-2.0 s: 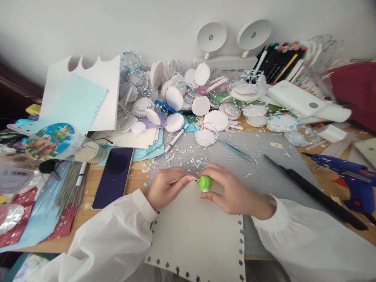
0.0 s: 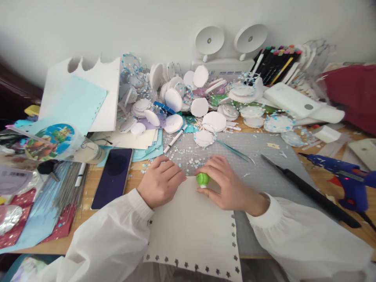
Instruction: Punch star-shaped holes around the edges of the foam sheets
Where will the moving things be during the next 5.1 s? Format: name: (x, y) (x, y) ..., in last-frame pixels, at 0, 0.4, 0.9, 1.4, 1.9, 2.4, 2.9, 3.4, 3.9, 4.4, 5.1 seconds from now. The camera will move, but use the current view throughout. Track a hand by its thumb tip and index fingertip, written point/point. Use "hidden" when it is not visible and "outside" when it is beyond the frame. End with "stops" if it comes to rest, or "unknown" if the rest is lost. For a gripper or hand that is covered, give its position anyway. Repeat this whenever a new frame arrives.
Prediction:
small green craft punch: (203, 179) (202, 181) (199, 186) (198, 186) (202, 183) (201, 186) (199, 189) (201, 184) (204, 186) (201, 192) (204, 186)
white foam sheet with star holes: (193, 229) (194, 228) (193, 233) (193, 234) (190, 234) (191, 235) (190, 239) (188, 237) (187, 237) (185, 239) (183, 238)
left hand: (183, 175)/(183, 178) (188, 178)/(193, 172) (202, 190)/(193, 177) (201, 191)/(189, 181) (197, 199)/(180, 184) (203, 201)/(190, 179) (202, 195)/(194, 184) (203, 203)/(192, 176) (205, 206)/(195, 176) (204, 200)/(193, 191) (205, 208)/(194, 178)
right hand: (199, 189)/(198, 179) (198, 186)/(198, 180) (198, 188)/(198, 187) (199, 186)/(197, 186) (200, 191)/(199, 182) (201, 188)/(200, 186) (202, 187)/(199, 192) (199, 192)/(199, 185) (203, 190)/(201, 189) (204, 191)/(204, 198) (202, 195)/(200, 186)

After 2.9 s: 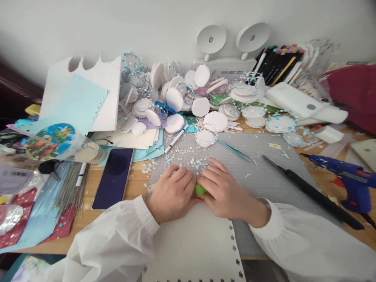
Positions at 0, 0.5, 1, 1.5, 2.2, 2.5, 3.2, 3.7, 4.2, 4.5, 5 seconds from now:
small green craft punch: (200, 190) (202, 185) (205, 187) (202, 192) (206, 186) (206, 188) (205, 185) (216, 160) (216, 158) (216, 161) (227, 151)
white foam sheet with star holes: (192, 240) (190, 238) (188, 237) (187, 240) (184, 238) (183, 238) (184, 238) (184, 236) (184, 240) (183, 236) (184, 233)
left hand: (204, 196)/(195, 184) (205, 203)/(193, 176) (206, 207)/(197, 176) (205, 200)/(194, 192) (206, 209)/(196, 178) (210, 211)/(196, 181) (209, 205)/(197, 178) (203, 196)/(199, 173) (199, 193)/(202, 172) (195, 186)/(195, 166) (191, 185)/(190, 181)
right hand: (203, 188)/(201, 193) (201, 192)/(200, 185) (205, 191)/(202, 189) (206, 192)/(205, 199) (203, 195)/(201, 187) (203, 193)/(205, 191) (203, 193)/(202, 188) (220, 154)/(204, 158) (220, 152)/(206, 156) (220, 155)/(205, 161) (219, 154)/(221, 153)

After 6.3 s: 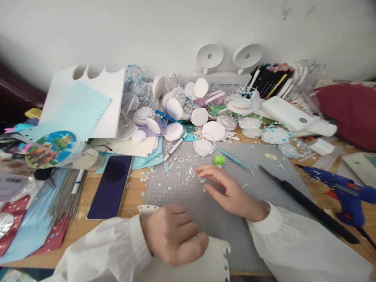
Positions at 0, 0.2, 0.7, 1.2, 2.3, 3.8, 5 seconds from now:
white foam sheet with star holes: (189, 267) (190, 270) (188, 272) (222, 278) outside (202, 260) (203, 260)
left hand: (200, 240)/(200, 238) (201, 239)/(200, 237) (203, 240)/(203, 239) (208, 262)/(207, 261) (214, 237)/(213, 236) (187, 212)/(191, 208) (192, 229)/(197, 205)
right hand: (206, 186)/(198, 179) (201, 195)/(191, 187) (200, 195)/(188, 189) (189, 209)/(178, 189) outside (214, 209)/(204, 208) (221, 229)/(207, 211)

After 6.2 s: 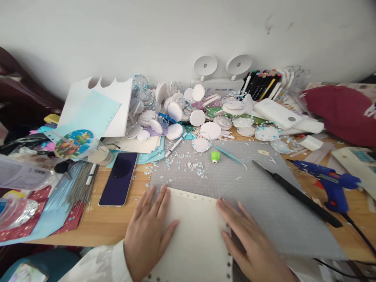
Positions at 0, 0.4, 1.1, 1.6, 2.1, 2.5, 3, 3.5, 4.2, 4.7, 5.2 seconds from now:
white foam sheet with star holes: (193, 237) (176, 233) (176, 237) (178, 231) (178, 231) (178, 231) (182, 237) (182, 237) (188, 240) (185, 239) (185, 236)
black utility knife: (298, 193) (298, 193) (287, 193) (259, 211) (259, 205) (241, 201) (250, 210) (242, 208) (229, 202) (219, 196) (213, 193)
left hand: (176, 220)/(170, 192) (212, 240)/(203, 201) (230, 249)/(211, 201) (229, 252)/(202, 199) unknown
right hand: (224, 231)/(217, 205) (226, 237)/(213, 213) (282, 192)/(280, 181) (264, 220)/(244, 207) (264, 212)/(241, 201) (252, 205)/(228, 195) (255, 218)/(235, 206) (250, 215)/(226, 204) (237, 212)/(213, 198) (230, 205)/(206, 193) (224, 200)/(201, 189)

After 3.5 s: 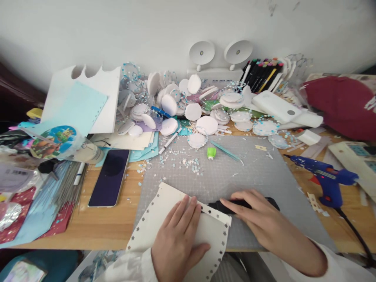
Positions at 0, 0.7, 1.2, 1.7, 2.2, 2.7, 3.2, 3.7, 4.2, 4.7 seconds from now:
white foam sheet with star holes: (176, 237) (182, 240) (179, 240) (179, 236) (179, 236) (178, 235) (181, 243) (185, 246) (220, 234) (204, 242)
black utility knife: (238, 207) (225, 202) (214, 195) (209, 192) (202, 186) (200, 181) (271, 184) (279, 191) stops
narrow white foam strip with star holes: hidden hidden hidden hidden hidden hidden (207, 228) (148, 248) hidden hidden
left hand: (207, 242)/(202, 206) (205, 250)/(192, 199) (195, 244)/(179, 191) (193, 241)/(174, 189) (191, 242)/(175, 190) (192, 242)/(175, 191) (177, 224)/(183, 215) (154, 208)/(156, 202) unknown
right hand: (245, 213)/(221, 202) (232, 210)/(208, 197) (226, 204)/(201, 192) (219, 199)/(196, 187) (211, 194)/(189, 182) (209, 189)/(191, 174) (270, 190)/(269, 175) (212, 237)/(212, 225) (249, 202)/(244, 206) (225, 195)/(222, 202)

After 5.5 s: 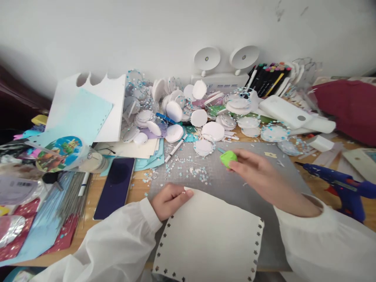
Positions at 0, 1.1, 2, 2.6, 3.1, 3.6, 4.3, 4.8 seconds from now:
small green craft punch: (229, 159) (206, 185) (205, 193) (204, 196) (202, 192) stops
white foam sheet with star holes: (208, 237) (203, 242) stops
left hand: (194, 192)/(177, 206) (195, 194)/(191, 205) (196, 198)/(195, 200) (196, 197)/(195, 202) (196, 195)/(187, 206) (196, 197)/(194, 198) (196, 203)/(185, 196) (197, 203)/(184, 196)
right hand: (225, 163)/(223, 161) (203, 192)/(201, 181) (202, 203)/(198, 189) (201, 206)/(196, 190) (199, 203)/(195, 188) (197, 206)/(193, 191) stops

